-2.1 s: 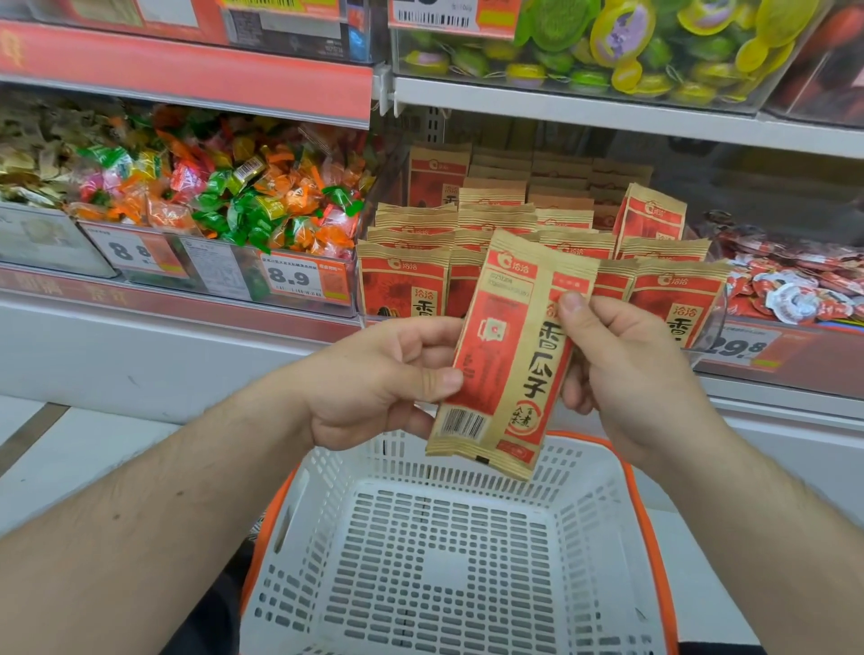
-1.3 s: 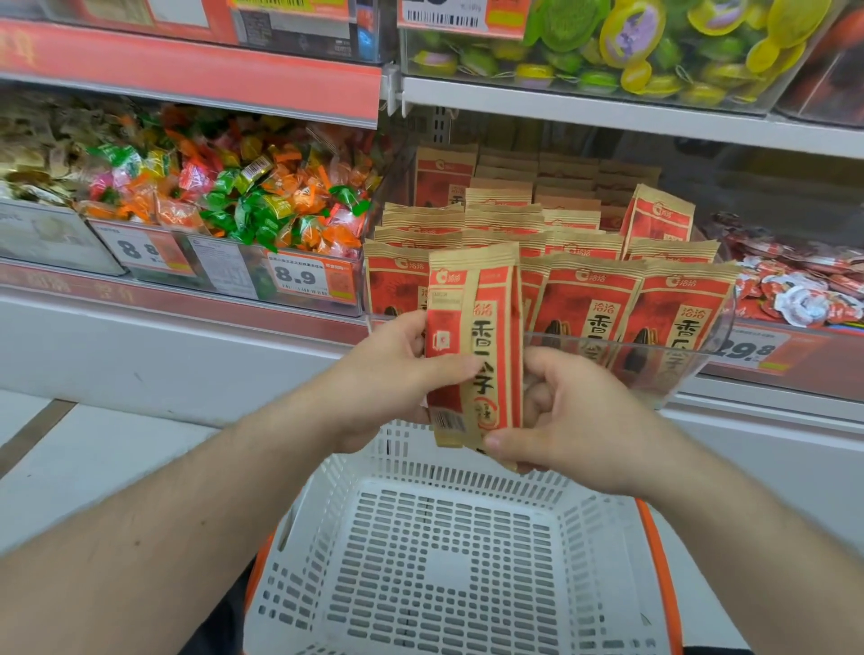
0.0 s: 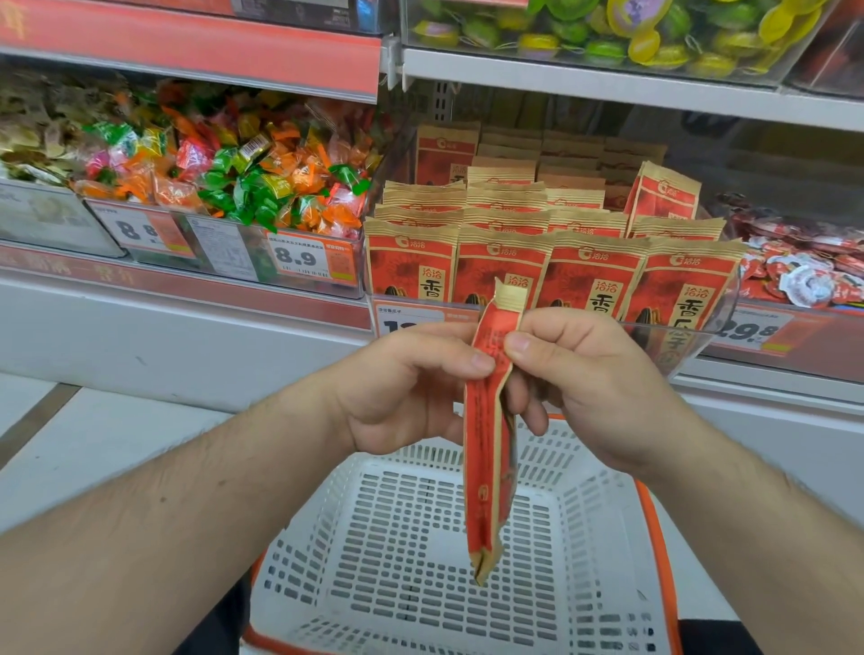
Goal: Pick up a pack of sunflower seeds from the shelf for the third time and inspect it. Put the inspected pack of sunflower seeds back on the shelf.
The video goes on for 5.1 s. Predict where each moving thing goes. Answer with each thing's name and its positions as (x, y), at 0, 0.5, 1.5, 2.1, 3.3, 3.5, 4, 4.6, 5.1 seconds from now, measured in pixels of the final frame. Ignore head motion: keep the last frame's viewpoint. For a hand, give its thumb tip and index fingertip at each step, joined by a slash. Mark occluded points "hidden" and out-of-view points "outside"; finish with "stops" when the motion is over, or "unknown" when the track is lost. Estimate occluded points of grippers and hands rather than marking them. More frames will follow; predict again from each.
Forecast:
red and tan sunflower seed pack: (491, 425) (469, 367) (473, 355) (470, 361) (534, 78) (473, 90) (440, 157) (439, 177) hidden
left hand: (515, 374)/(523, 399) (470, 337)/(484, 314) (479, 313)/(498, 287) (426, 252)/(439, 253) (404, 201)/(409, 183) (405, 203)/(407, 179) stops
right hand: (504, 338)/(500, 380) (474, 420)/(515, 442) (466, 383)/(473, 358) (503, 334)/(495, 333) (560, 110)/(542, 111) (506, 105)/(488, 102) (471, 150)/(454, 142) (463, 141)/(464, 138) (465, 155)/(468, 164)

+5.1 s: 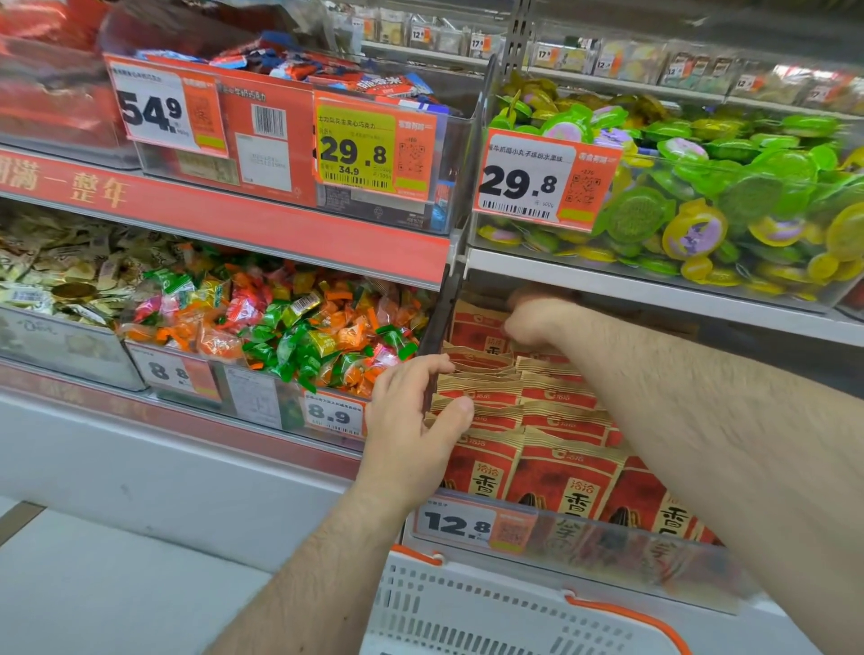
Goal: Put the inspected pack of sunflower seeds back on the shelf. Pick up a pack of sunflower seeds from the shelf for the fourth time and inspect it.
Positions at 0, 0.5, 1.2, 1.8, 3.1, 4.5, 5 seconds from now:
red and tan sunflower seed pack: (482, 334) (471, 345) (482, 351) (503, 318) outside (572, 562) (569, 540)
left hand: (465, 398)/(463, 366) (467, 398)/(461, 361) (473, 394)/(458, 352) (498, 319)/(506, 299) (558, 592)/(565, 589) (530, 567)/(541, 566) (519, 625)/(537, 527)
right hand: (508, 322)/(510, 328) (468, 362)/(475, 317) (498, 338)/(473, 343) (527, 330)/(506, 322) (610, 551)/(607, 586) outside/(583, 637) outside/(578, 620)

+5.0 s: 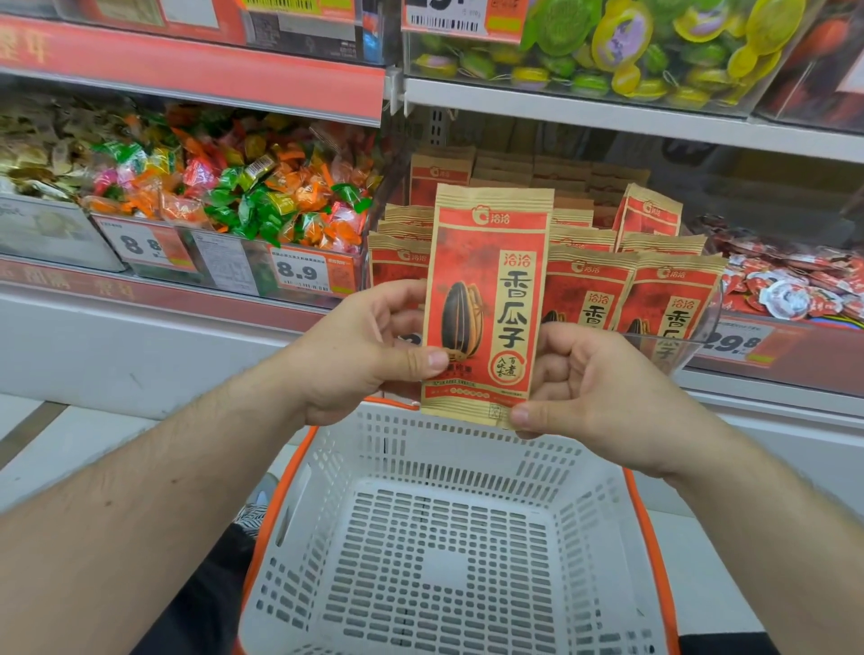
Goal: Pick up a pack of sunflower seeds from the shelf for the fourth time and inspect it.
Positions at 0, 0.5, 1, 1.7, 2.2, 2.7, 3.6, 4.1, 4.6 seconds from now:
red and tan sunflower seed pack: (486, 308) (460, 345) (484, 396) (481, 396) (475, 389) (474, 384) (478, 395) (464, 387) (473, 405)
left hand: (443, 367)/(463, 307) (494, 367)/(478, 321) (514, 390)/(508, 346) (482, 360)/(505, 358) (469, 353)/(484, 355) (467, 349)/(485, 354) (470, 363)/(501, 353) (457, 326)/(483, 328) (457, 326)/(486, 335)
right hand: (509, 421)/(494, 367) (470, 429)/(477, 398) (510, 347)/(511, 385) (493, 355)/(507, 392) (483, 431)/(505, 461) (480, 429)/(506, 459) (484, 357)/(479, 361) (491, 343)/(502, 345) (520, 331)/(524, 363)

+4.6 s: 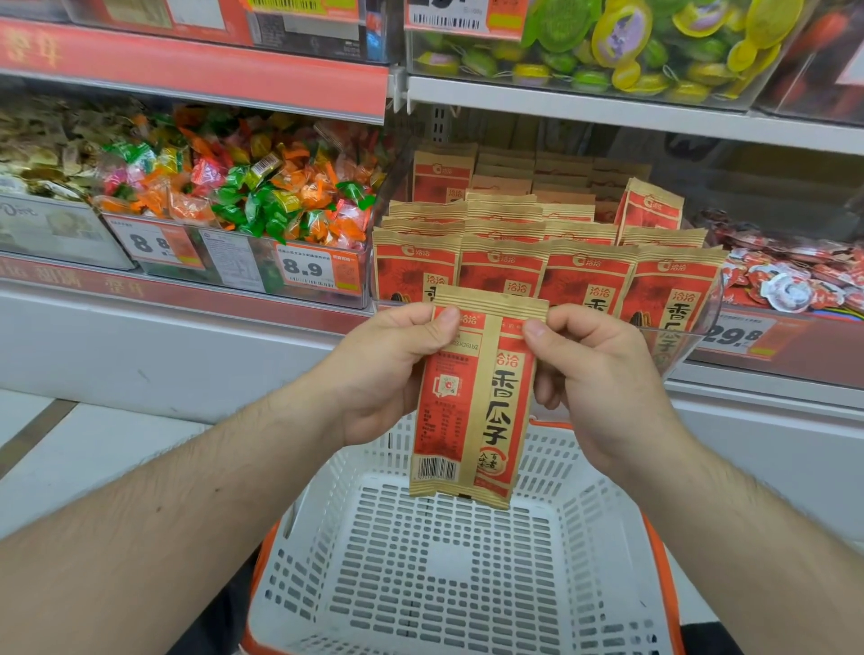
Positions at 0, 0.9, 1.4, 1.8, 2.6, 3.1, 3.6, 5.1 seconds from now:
red and tan sunflower seed pack: (477, 396) (485, 369) (470, 341) (485, 321) (481, 330) (466, 366) (478, 419) (464, 391)
left hand: (461, 318)/(489, 327) (465, 374)/(482, 349) (452, 335)/(466, 323) (465, 362)/(482, 329) (479, 357)/(481, 325) (491, 402)/(481, 339) (490, 380)/(509, 346) (453, 331)/(464, 340)
right hand: (522, 323)/(526, 354) (527, 325)/(532, 343) (498, 363)/(489, 365) (511, 354)/(495, 354) (485, 397)/(492, 354) (479, 366)/(495, 378) (490, 355)/(493, 394) (482, 474)/(486, 493)

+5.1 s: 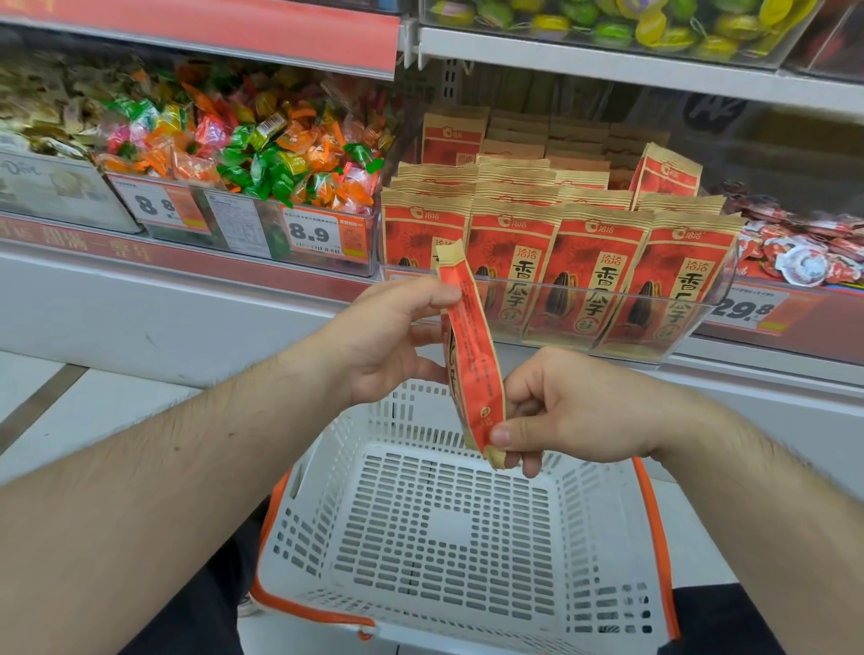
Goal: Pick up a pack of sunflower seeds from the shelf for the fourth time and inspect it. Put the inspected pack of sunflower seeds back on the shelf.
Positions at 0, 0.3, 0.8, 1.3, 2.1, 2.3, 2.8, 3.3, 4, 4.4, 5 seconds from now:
red and tan sunflower seed pack: (471, 354) (475, 356) (480, 352) (491, 349) (482, 305) (502, 272) (559, 101) (471, 95) (454, 138) (445, 169) hidden
left hand: (462, 295)/(472, 303) (481, 309)/(469, 281) (505, 317)/(506, 314) (463, 295)/(499, 306) (399, 164)/(415, 162) (404, 162)/(394, 136) (438, 179)/(437, 174) (426, 172)/(433, 172) (437, 175)/(443, 179) (440, 187)/(441, 180) (437, 180)/(442, 167)
right hand: (487, 435)/(491, 453) (459, 402)/(540, 402) (461, 353)/(496, 380) (511, 300)/(557, 285) (518, 293)/(511, 297) (541, 269)/(529, 272) (589, 130)/(575, 110) (502, 103)/(483, 88) (474, 120)/(470, 138) (457, 131)/(453, 134) (464, 134)/(465, 121)

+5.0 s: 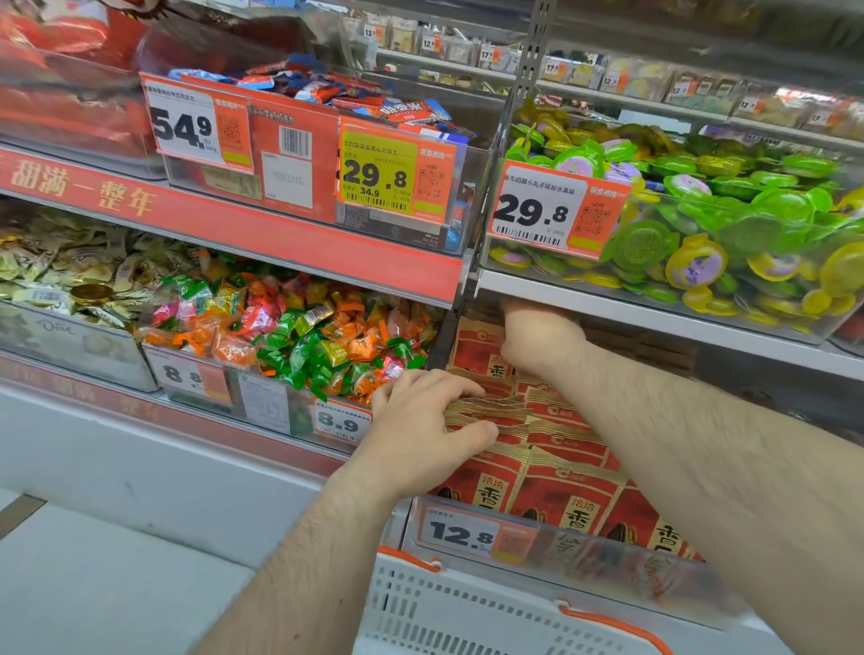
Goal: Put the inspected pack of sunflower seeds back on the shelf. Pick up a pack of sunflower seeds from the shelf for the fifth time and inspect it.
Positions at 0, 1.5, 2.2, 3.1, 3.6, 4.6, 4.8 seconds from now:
red and tan sunflower seed pack: (483, 354) (491, 371) (524, 349) (528, 616) (561, 647) outside outside
left hand: (494, 421)/(491, 388) (494, 422)/(490, 389) (486, 400)/(474, 371) (538, 524)/(555, 521) (522, 602)/(547, 599) (554, 642)/(563, 606) (546, 615)/(551, 608)
right hand: (506, 341)/(506, 325) (506, 345)/(495, 355) (592, 340)/(571, 329) (555, 518)/(561, 528) (587, 613)/(604, 637) (608, 595)/(617, 618) (612, 600)/(609, 593)

